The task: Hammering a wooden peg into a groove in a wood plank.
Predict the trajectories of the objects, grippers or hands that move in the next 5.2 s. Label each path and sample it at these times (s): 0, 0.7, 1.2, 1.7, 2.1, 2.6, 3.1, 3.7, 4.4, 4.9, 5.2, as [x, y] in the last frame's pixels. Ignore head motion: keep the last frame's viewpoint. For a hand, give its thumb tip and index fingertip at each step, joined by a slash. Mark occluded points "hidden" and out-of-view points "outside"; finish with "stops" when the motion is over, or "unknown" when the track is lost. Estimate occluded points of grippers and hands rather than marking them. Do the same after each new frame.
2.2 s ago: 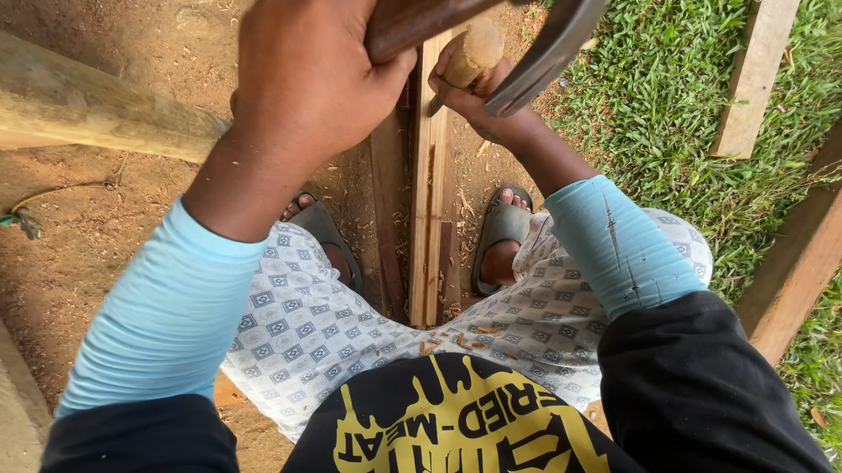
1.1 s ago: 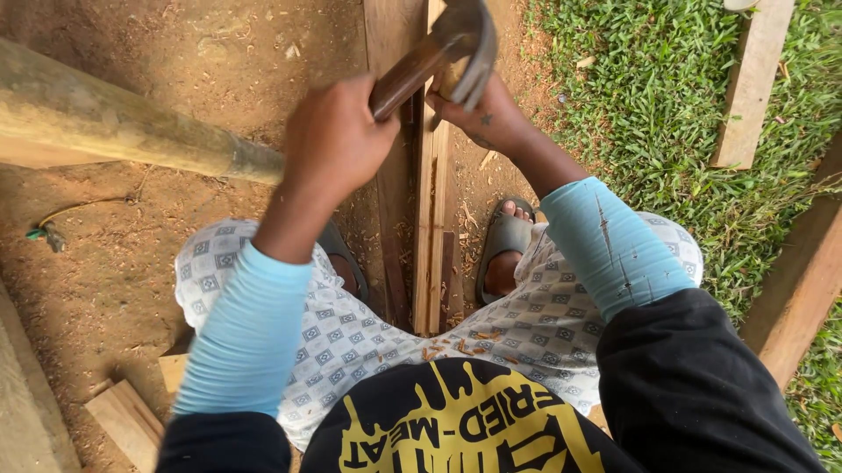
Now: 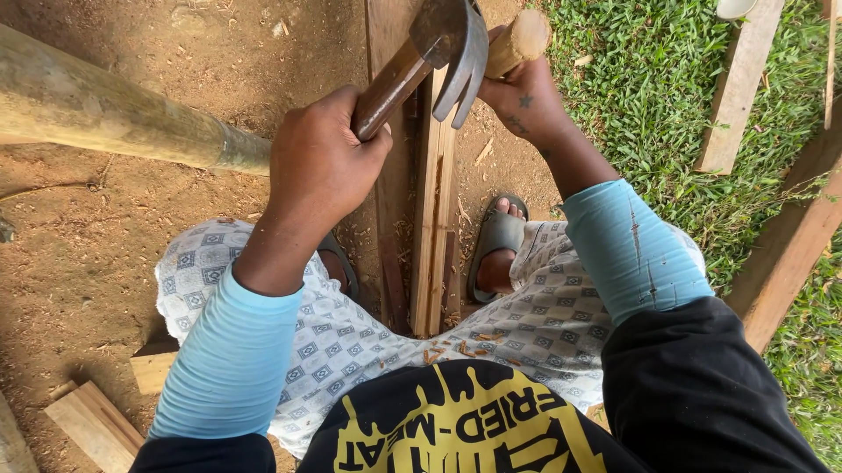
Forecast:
claw hammer with a brown wooden handle: [400, 79] [404, 83] [408, 85] [422, 68] [438, 28] [402, 61] [357, 71] [385, 87] [397, 93] stops
wide chisel with a light wooden handle: [507, 50] [504, 50] [504, 50] [459, 85] [474, 59] [472, 40] [555, 3] [503, 62] [463, 85] [456, 93] [457, 92]
left hand: [383, 126]/[376, 120] [387, 130]/[380, 124] [390, 131]/[381, 127] [389, 105]/[375, 102] [398, 45]/[398, 34] [379, 121]/[370, 121] [361, 125]/[346, 136] [380, 137]/[359, 147] [385, 142]/[372, 141] [381, 146]/[370, 144] [381, 147]/[366, 151]
right hand: [456, 81]/[467, 55] [456, 86]/[461, 52] [449, 91]/[457, 59] [447, 82]/[451, 54] [443, 76]/[449, 68] [426, 82]/[423, 69] outside [460, 82]/[477, 68] [429, 129]/[424, 116] stops

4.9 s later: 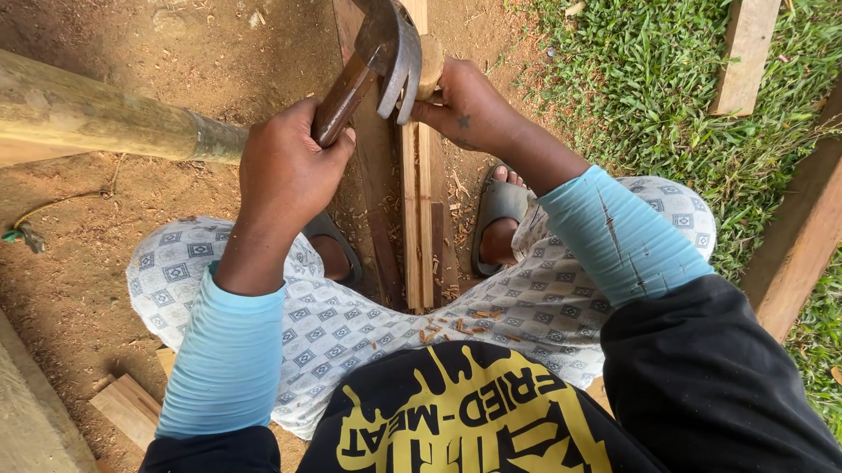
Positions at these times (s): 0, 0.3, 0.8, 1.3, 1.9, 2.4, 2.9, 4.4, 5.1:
claw hammer with a brown wooden handle: [355, 79] [355, 81] [358, 82] [360, 60] [380, 1] [378, 56] [329, 57] [367, 12] [353, 41]
wide chisel with a light wooden handle: [429, 68] [429, 67] [431, 66] [443, 65] [428, 51] [430, 47] [432, 43] hidden [430, 44]
left hand: [351, 133]/[340, 133] [351, 134]/[337, 140] [352, 135]/[335, 142] [345, 103]/[330, 108] [367, 23]/[349, 19] [354, 107]/[343, 104] [337, 111]/[324, 117] [345, 61]/[326, 66] [344, 103]/[338, 94]
right hand: [407, 113]/[404, 103] [406, 114]/[398, 102] [403, 114]/[397, 103] [423, 112]/[419, 110] [418, 104]/[414, 89] [411, 106]/[412, 89] [409, 83]/[410, 64] [418, 89]/[411, 78] [408, 84]/[407, 80]

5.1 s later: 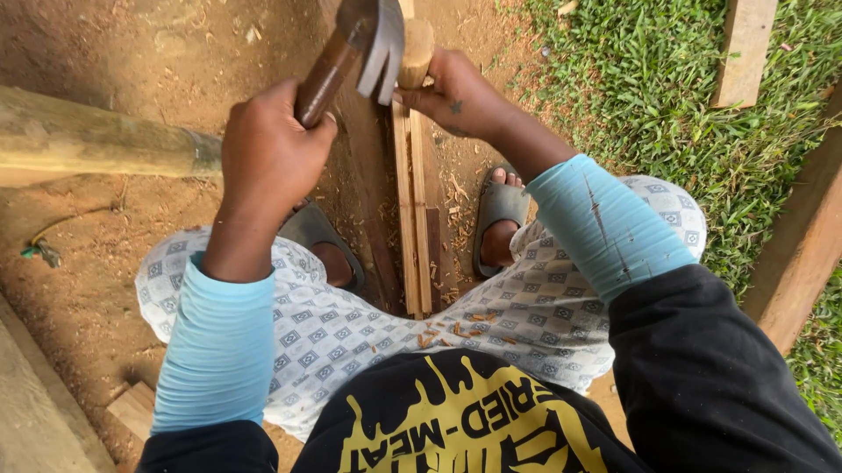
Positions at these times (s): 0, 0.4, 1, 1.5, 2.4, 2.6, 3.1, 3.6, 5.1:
claw hammer with a brown wooden handle: [335, 63] [315, 68] [332, 77] [338, 37] [338, 68] [329, 68] [325, 69] [336, 72] [345, 79]
wide chisel with a light wooden handle: [414, 59] [410, 43] [418, 46] [427, 52] [420, 40] [417, 30] stops
left hand: [331, 121]/[325, 114] [321, 115]/[308, 121] [328, 124]/[317, 123] [332, 81]/[320, 92] [327, 121]/[319, 118] [321, 117]/[315, 121] [321, 119]/[310, 119] [329, 123]/[316, 126] [336, 126]/[324, 124]
right hand: [395, 99]/[395, 95] [387, 80]/[391, 63] [397, 80]/[395, 64] [401, 86]/[397, 76] [400, 86]/[394, 72] [394, 61]/[396, 43] [392, 58]/[390, 35] [395, 62]/[384, 30] [387, 66]/[376, 22]

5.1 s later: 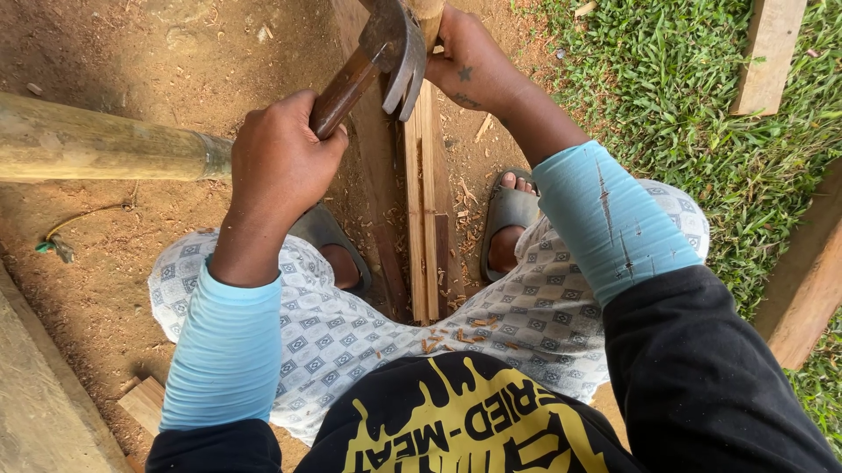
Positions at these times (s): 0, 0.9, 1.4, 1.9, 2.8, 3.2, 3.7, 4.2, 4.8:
claw hammer with a brown wooden handle: [353, 79] [351, 74] [331, 12] [358, 47] [353, 74] [300, 97] [322, 100] [324, 95] [363, 46]
wide chisel with a light wooden handle: [428, 26] [430, 28] [425, 35] [420, 43] [435, 14] [418, 46] [418, 47] [420, 47] [426, 53]
left hand: [342, 126]/[330, 123] [344, 116]/[332, 121] [336, 36]/[304, 39] [339, 59]/[328, 44] [350, 129]/[344, 129] [314, 147]/[301, 152] [332, 151]/[318, 158] [329, 142]/[314, 153] [343, 69]/[328, 75]
right hand: [395, 66]/[385, 21] [399, 64]/[391, 37] [398, 66]/[405, 54] [397, 65]/[398, 29] [407, 40]/[402, 19] [398, 84]/[405, 68] [402, 81]/[408, 66] stops

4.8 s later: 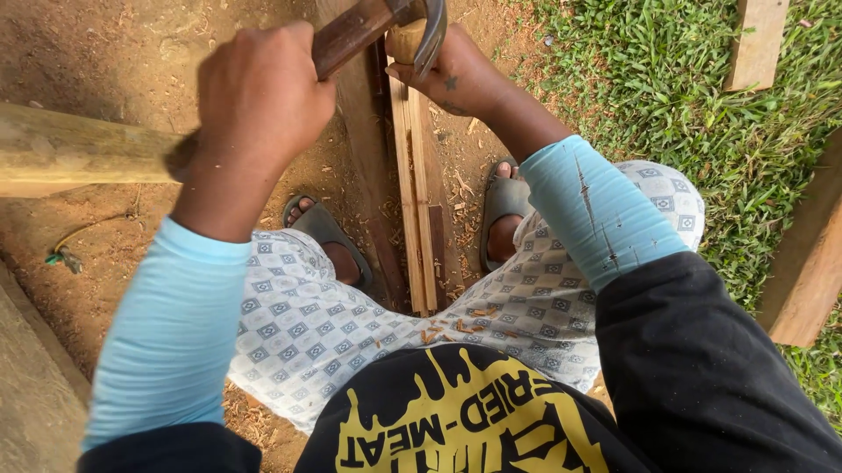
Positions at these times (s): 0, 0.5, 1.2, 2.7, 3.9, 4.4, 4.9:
claw hammer with a brown wooden handle: [342, 39] [333, 97] [324, 105] [353, 52] [360, 84] [363, 85] [130, 130]
wide chisel with a light wooden handle: [407, 45] [400, 38] [410, 35] [406, 56] [413, 86] [405, 101] [315, 51]
left hand: [324, 64]/[309, 71] [333, 147]/[325, 144] [324, 151]/[312, 154] [332, 84]/[328, 47] [346, 120]/[334, 117] [349, 122]/[336, 117] [224, 142]/[217, 174]
right hand: [388, 72]/[394, 56] [400, 81]/[390, 69] [391, 60]/[418, 52] [397, 99]/[399, 89] [400, 114]/[398, 79] [400, 81]/[398, 59] [292, 61]/[309, 43]

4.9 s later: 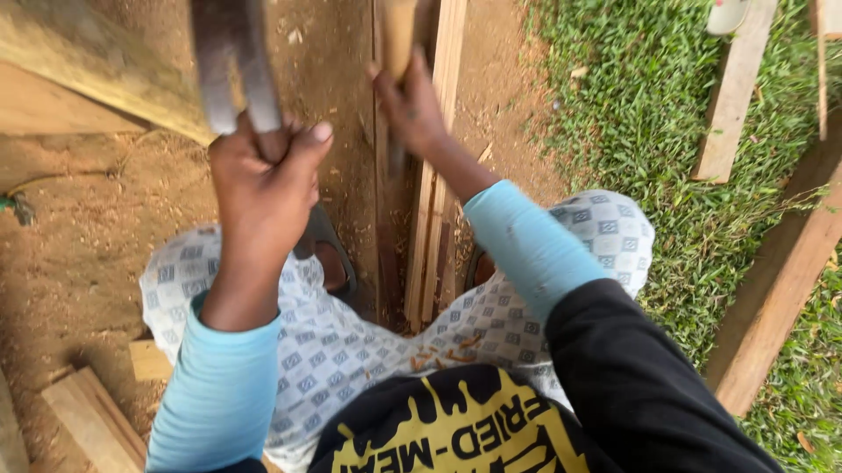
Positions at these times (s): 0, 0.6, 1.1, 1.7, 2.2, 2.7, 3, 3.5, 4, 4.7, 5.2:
claw hammer with a brown wooden handle: [250, 99] [251, 83] [288, 52] [408, 144] [279, 91] [243, 115] [267, 92] [276, 130] [344, 191] [348, 67] [311, 60]
wide chisel with a light wooden handle: [397, 66] [380, 101] [408, 137] stops
narrow chisel with a dark wooden handle: [417, 99] [417, 99] [417, 99] [417, 99] [417, 99] [417, 99] [417, 99] hidden hidden [408, 131] [480, 87]
left hand: [330, 130]/[313, 158] [307, 115]/[294, 139] [349, 77]/[335, 92] [415, 32]/[425, 63] [322, 71]/[309, 105] [298, 113]/[280, 133] [323, 112]/[301, 134] [321, 161]/[302, 182] [367, 215]/[356, 230] [379, 104]/[370, 114] [362, 102]/[346, 120]
right hand: [370, 69]/[386, 57] [378, 142]/[399, 107] [366, 339]/[382, 341] outside [416, 207]/[454, 174] [413, 213]/[452, 170] [396, 190]/[436, 151] [386, 133]/[393, 115] [403, 187]/[404, 172] [385, 113]/[401, 73] [508, 23]/outside

